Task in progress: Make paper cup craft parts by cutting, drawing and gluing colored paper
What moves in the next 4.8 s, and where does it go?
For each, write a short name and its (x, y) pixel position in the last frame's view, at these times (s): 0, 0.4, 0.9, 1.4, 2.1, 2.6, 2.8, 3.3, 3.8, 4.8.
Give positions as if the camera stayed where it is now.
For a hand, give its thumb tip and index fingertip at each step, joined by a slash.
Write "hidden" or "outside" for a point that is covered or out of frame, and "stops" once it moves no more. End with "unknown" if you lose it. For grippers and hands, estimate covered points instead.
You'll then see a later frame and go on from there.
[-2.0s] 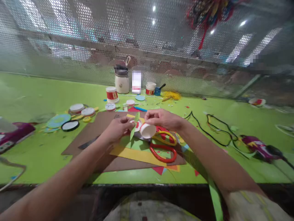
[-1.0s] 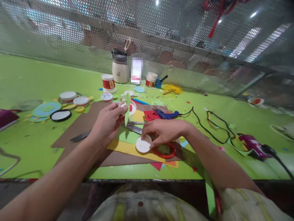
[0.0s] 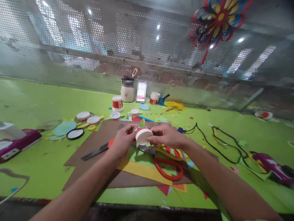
paper cup base with green paper leaves: (140, 132) (143, 134) (144, 133) (141, 129) (140, 128) (143, 130) (146, 132) (148, 136) (148, 135) (178, 163)
white paper cup base with red edge: (144, 136) (146, 137) (148, 134) (145, 131) (145, 131) (147, 135) (150, 136) (152, 141) (152, 141) (180, 167)
left hand: (144, 130)/(143, 127) (149, 134)/(147, 131) (144, 131)/(148, 129) (142, 128)/(145, 123) (141, 130)/(142, 126) (148, 136)/(145, 131) (151, 139)/(147, 133) (152, 140)/(149, 132) (153, 141)/(150, 130) (184, 162)/(181, 151)
right hand: (147, 142)/(146, 142) (146, 137)/(149, 133) (148, 135)/(149, 129) (150, 134)/(147, 125) (150, 133)/(147, 123) (151, 129)/(151, 126) (154, 127)/(153, 130) (154, 126)/(153, 128) (156, 125)/(154, 127) (203, 88)/(195, 98)

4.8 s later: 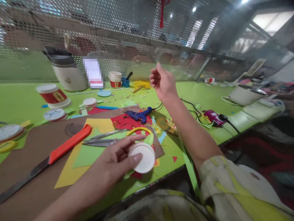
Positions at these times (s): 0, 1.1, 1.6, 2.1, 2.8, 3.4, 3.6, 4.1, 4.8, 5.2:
paper cup base with green paper leaves: (141, 154) (169, 138) (85, 123) (47, 123) outside (20, 131) (40, 131) (36, 132) (33, 131) (16, 128)
white paper cup base with red edge: (142, 158) (171, 140) (84, 120) (47, 118) outside (17, 127) (37, 127) (33, 129) (29, 128) (11, 125)
long light green paper offcut: (190, 167) (190, 167) hidden hidden (70, 113) (63, 121) (71, 123) (71, 124) (84, 132) (93, 126)
white cup disc with pen markings: (55, 115) (55, 115) (55, 115) (55, 115) (55, 115) (55, 115) (55, 115) (50, 116) (65, 123) (62, 123)
left hand: (144, 152)/(145, 137) (174, 138)/(174, 126) (83, 122)/(89, 107) (51, 120)/(48, 109) outside (3, 121)/(16, 117) (22, 121)/(35, 119) (18, 123)/(29, 121) (10, 123)/(18, 121) (13, 124)/(0, 119)
right hand: (158, 58)/(152, 72) (201, 173)/(187, 151) (189, 155)/(181, 155) (119, 99)/(118, 95) (84, 116)/(81, 117) (68, 125)/(71, 124) (80, 120)/(81, 119) (47, 125)/(43, 120) (66, 129)/(61, 120) (72, 122)/(64, 113)

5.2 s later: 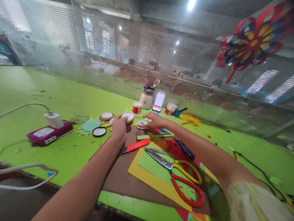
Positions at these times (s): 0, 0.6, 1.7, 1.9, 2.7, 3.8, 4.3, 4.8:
paper cup base with green paper leaves: (128, 119) (128, 118) (132, 118) (137, 121) (127, 115) (130, 153) (139, 149) (144, 131)
white paper cup base with red edge: (128, 117) (128, 116) (132, 116) (136, 119) (127, 112) (130, 152) (139, 148) (144, 129)
long light green paper offcut: (154, 136) (148, 121) (143, 121) (145, 120) hidden (135, 194) (142, 190) outside
white cup disc with pen markings: (142, 125) (141, 118) stops
left hand: (129, 117)/(126, 112) (129, 116)/(127, 113) (134, 117)/(130, 112) (139, 121)/(137, 115) (129, 113)/(125, 108) (132, 153)/(133, 145) (141, 150)/(142, 142) (147, 133)/(146, 124)
right hand: (145, 127)/(142, 119) (147, 133)/(147, 130) (143, 131)/(142, 128) (143, 132)/(141, 127) (150, 190)/(149, 190) (143, 198)/(140, 196) (142, 199)/(151, 194) (165, 200)/(168, 193)

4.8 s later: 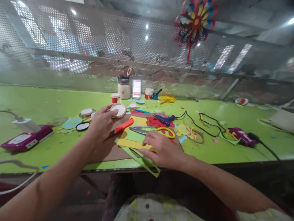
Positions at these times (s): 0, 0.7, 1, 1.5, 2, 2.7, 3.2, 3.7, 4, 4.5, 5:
paper cup base with green paper leaves: (118, 112) (151, 109) (149, 111) (149, 111) (150, 112) (148, 110) (149, 113) (152, 117) stops
white paper cup base with red edge: (118, 110) (152, 110) (149, 112) (150, 111) (152, 112) (152, 111) (151, 114) (155, 120) stops
long light green paper offcut: (142, 161) (144, 139) stops
left hand: (121, 112)/(119, 106) (154, 109)/(151, 105) (150, 112)/(147, 106) (147, 108)/(147, 104) (147, 111)/(148, 107) (150, 110)/(149, 105) (149, 111)/(150, 107) (153, 116)/(156, 113) (153, 114)/(156, 116) (150, 114)/(152, 115) (152, 115)/(156, 115)
right hand: (141, 149)/(145, 147) (155, 114)/(154, 108) (154, 116)/(152, 106) (155, 114)/(152, 106) (155, 112)/(151, 108) (156, 112)/(154, 105) (150, 118)/(151, 109) (157, 111)/(157, 114) (158, 111)/(159, 113) (159, 109)/(160, 110) (160, 107)/(160, 109)

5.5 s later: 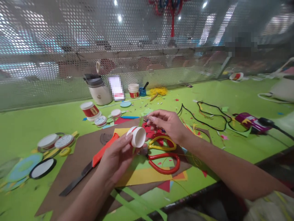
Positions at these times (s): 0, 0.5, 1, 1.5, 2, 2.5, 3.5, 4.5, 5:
paper cup base with green paper leaves: (133, 135) (132, 136) (132, 137) (134, 137) (134, 137) (131, 133) (131, 138) (129, 139) (128, 141)
left hand: (133, 134)/(137, 131) (135, 131)/(139, 130) (130, 130)/(140, 133) (133, 131)/(142, 135) (135, 132)/(142, 134) (138, 141)/(132, 119) (138, 147)/(131, 127) (136, 153)/(129, 138) (135, 154)/(130, 138)
right hand: (150, 118)/(149, 119) (140, 142)/(139, 144) (139, 143)/(140, 147) (138, 142)/(140, 145) (138, 144)/(139, 147) (140, 137)/(138, 121) (141, 146)/(134, 125) (144, 157)/(136, 132) (145, 158)/(135, 134)

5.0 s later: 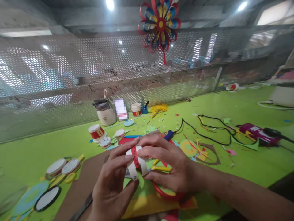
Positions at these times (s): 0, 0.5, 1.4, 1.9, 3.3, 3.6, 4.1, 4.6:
paper cup base with green paper leaves: (131, 163) (133, 166) (127, 170) (128, 169) (132, 166) (131, 167) (132, 170) (131, 174)
white paper cup base with red edge: (141, 161) (142, 163) (138, 170) (139, 169) (140, 167) (141, 168) (141, 170) (141, 174)
left hand: (139, 177)/(132, 161) (133, 176)/(136, 164) (127, 180)/(128, 153) (127, 171)/(133, 150) (132, 173)/(133, 156) (133, 177)/(134, 159) (132, 180)/(133, 163) (130, 186)/(131, 169)
right hand: (147, 180)/(137, 157) (150, 182)/(137, 164) (148, 189)/(135, 180) (150, 183)/(136, 180) (145, 179)/(138, 165) (146, 180)/(139, 167) (149, 181)/(139, 172) (152, 188)/(140, 180)

